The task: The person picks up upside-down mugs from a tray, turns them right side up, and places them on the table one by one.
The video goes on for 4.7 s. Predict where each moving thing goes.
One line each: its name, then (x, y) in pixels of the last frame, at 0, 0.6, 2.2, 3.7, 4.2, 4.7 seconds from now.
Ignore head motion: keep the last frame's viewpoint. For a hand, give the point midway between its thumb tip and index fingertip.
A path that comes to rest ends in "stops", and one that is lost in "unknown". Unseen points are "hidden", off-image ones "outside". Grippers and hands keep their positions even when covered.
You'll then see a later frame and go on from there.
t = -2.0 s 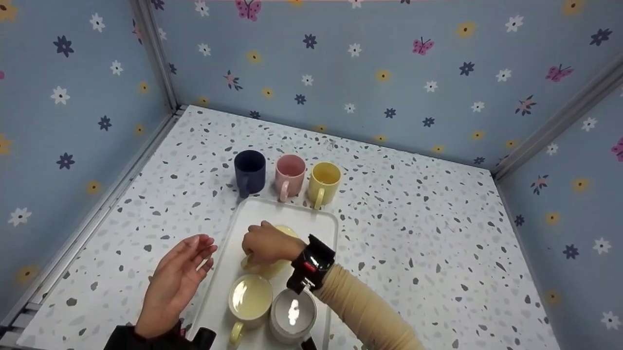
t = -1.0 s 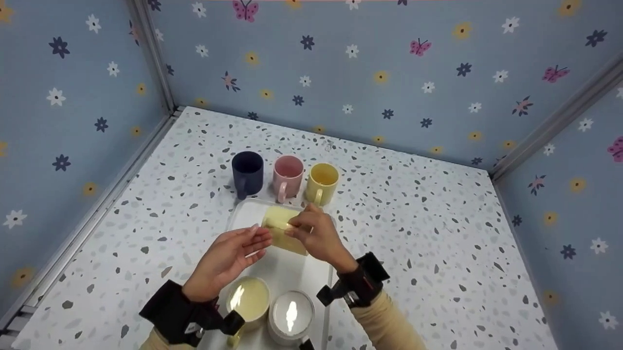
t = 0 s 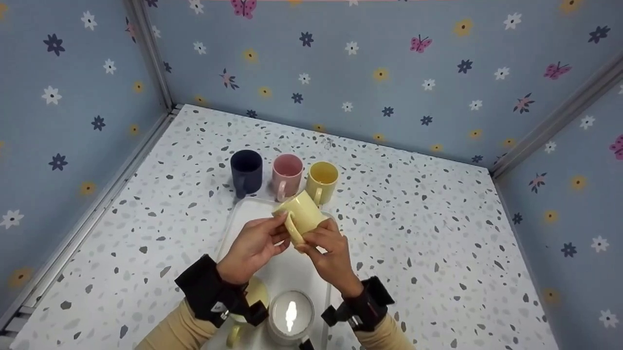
pale yellow mug: (302, 216) (308, 216) (350, 198) (361, 191) stops
left hand: (283, 211) (294, 217) (346, 203) (355, 201) (353, 203) (347, 207)
right hand: (290, 241) (296, 246) (372, 232) (384, 241) stops

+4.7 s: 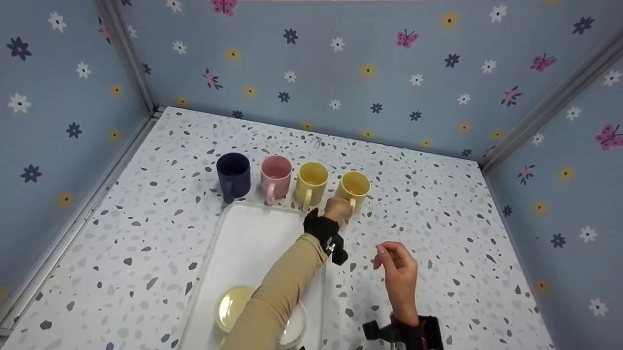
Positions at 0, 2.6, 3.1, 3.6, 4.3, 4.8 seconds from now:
white mug with black handle: (291, 326) (291, 326) (291, 326) (283, 328) (288, 314) (290, 306)
left hand: (338, 207) (270, 220) (252, 234) (245, 238) (253, 243) (254, 247)

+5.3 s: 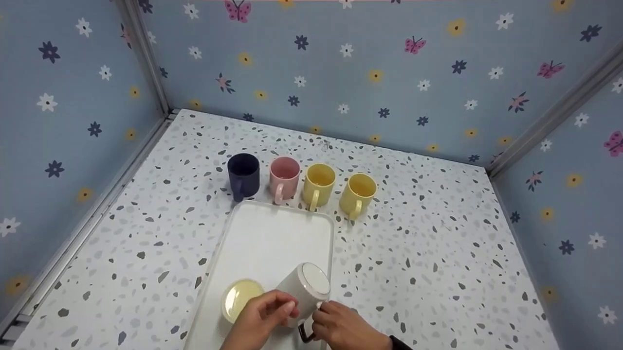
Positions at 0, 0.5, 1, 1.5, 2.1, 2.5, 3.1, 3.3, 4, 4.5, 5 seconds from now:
white mug with black handle: (302, 291) (305, 292) (320, 278) (329, 262) (338, 253) (347, 250) (395, 219) (407, 209) (401, 200) stops
left hand: (289, 299) (293, 325) (304, 302) (321, 282) (333, 278) (344, 271) (326, 267) (319, 262) (225, 245) (201, 249) (193, 251)
right hand: (309, 331) (307, 326) (316, 304) (327, 296) (330, 292) (341, 284) (390, 247) (399, 234) (398, 215) (395, 213) (392, 215)

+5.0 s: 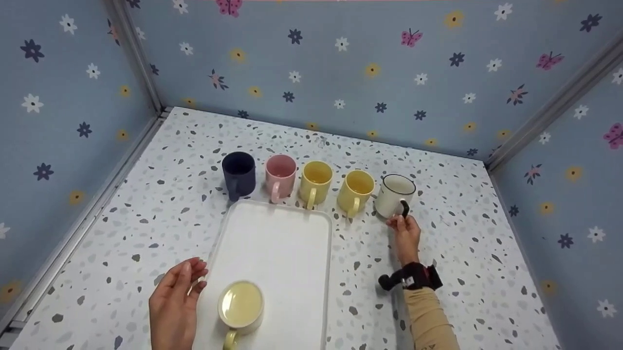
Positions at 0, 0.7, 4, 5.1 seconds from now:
pale yellow mug: (240, 307) (240, 307) (247, 293) (277, 269)
left hand: (187, 254) (188, 270) (243, 328) (259, 295)
right hand: (391, 212) (385, 219) (346, 253) (270, 310)

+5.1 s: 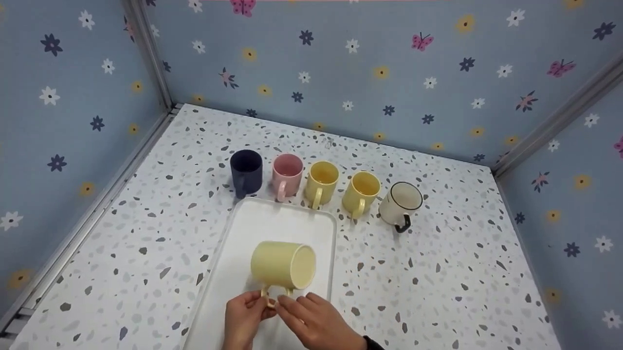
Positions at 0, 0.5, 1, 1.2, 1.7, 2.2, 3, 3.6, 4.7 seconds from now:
pale yellow mug: (283, 265) (300, 265) (305, 273) (308, 272) (318, 268) (330, 265) (408, 238) (450, 218) (439, 214)
left hand: (263, 291) (269, 282) (286, 281) (292, 281) (303, 282) (322, 284) (286, 275) (251, 275) (247, 280)
right hand: (275, 306) (281, 300) (287, 301) (290, 299) (298, 300) (312, 296) (393, 268) (436, 232) (432, 232)

